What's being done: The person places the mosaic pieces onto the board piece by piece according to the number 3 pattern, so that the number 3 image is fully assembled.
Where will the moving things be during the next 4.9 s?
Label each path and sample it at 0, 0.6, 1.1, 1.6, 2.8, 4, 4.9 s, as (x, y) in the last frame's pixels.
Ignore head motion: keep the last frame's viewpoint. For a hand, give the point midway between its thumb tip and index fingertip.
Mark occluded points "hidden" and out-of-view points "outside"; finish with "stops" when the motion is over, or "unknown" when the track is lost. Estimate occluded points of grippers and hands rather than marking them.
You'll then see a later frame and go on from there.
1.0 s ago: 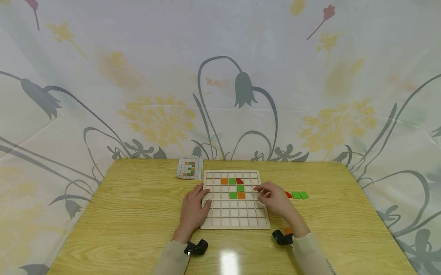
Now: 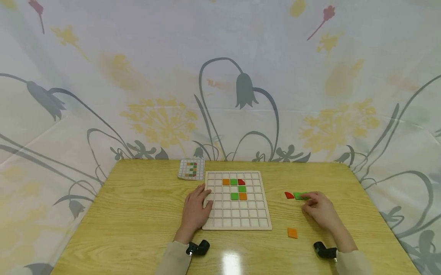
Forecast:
green square tile: (306, 197) (307, 198) (309, 199) (309, 200) (304, 199) (259, 204) (247, 206)
right hand: (301, 201) (305, 198) (307, 198) (309, 200) (303, 199) (259, 205) (248, 205)

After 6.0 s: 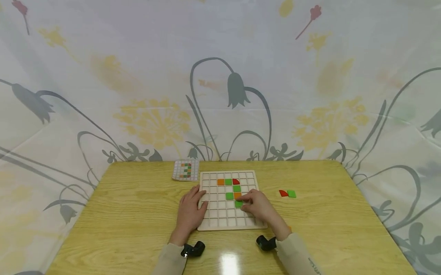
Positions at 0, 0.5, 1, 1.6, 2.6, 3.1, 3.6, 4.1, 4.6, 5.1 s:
red quarter-circle tile: (283, 193) (283, 193) (283, 193) (283, 193) (283, 193) (283, 195) (283, 194) (286, 191) (281, 194) (268, 200)
right hand: (241, 203) (240, 203) (241, 204) (261, 198) (284, 192) (283, 194) (283, 192) (284, 190) (277, 192) (264, 200)

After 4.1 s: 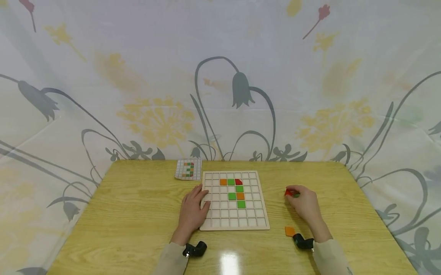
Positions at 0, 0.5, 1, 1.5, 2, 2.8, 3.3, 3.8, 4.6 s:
red quarter-circle tile: (289, 192) (284, 195) (271, 202) (256, 207) (247, 210) (245, 213) stops
right hand: (287, 191) (280, 193) (267, 201) (253, 208) (245, 212) stops

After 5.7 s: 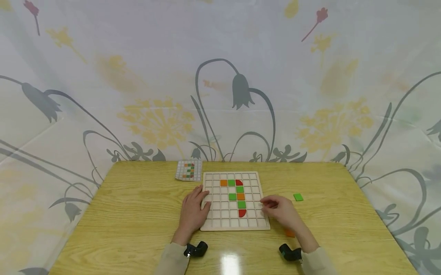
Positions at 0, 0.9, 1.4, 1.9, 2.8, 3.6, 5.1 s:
green square tile: (298, 197) (298, 197) (298, 197) (299, 197) (299, 198) (298, 200) (285, 198)
right hand: (263, 205) (294, 197) (297, 194) (296, 196) (299, 197) (297, 198) (284, 197)

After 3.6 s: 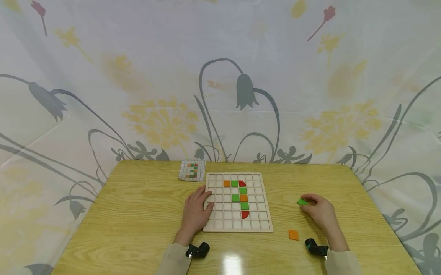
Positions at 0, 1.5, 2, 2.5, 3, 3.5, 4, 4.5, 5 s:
green square tile: (302, 202) (289, 200) (271, 203) (250, 209) (240, 215) stops
right hand: (301, 200) (287, 199) (270, 203) (250, 210) (240, 215) (238, 216) (237, 216) (245, 210) (265, 206)

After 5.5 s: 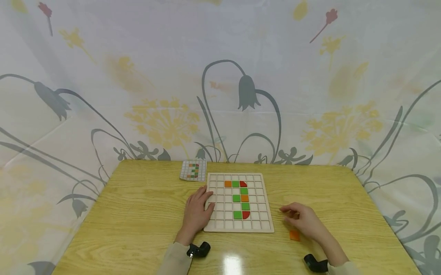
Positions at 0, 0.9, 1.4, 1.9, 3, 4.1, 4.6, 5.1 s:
orange square tile: (294, 235) (294, 235) (294, 235) (294, 232) (274, 216) (234, 212) (230, 215) (229, 216)
right hand: (282, 213) (289, 230) (289, 233) (289, 232) (271, 216) (233, 212) (229, 214) (229, 216)

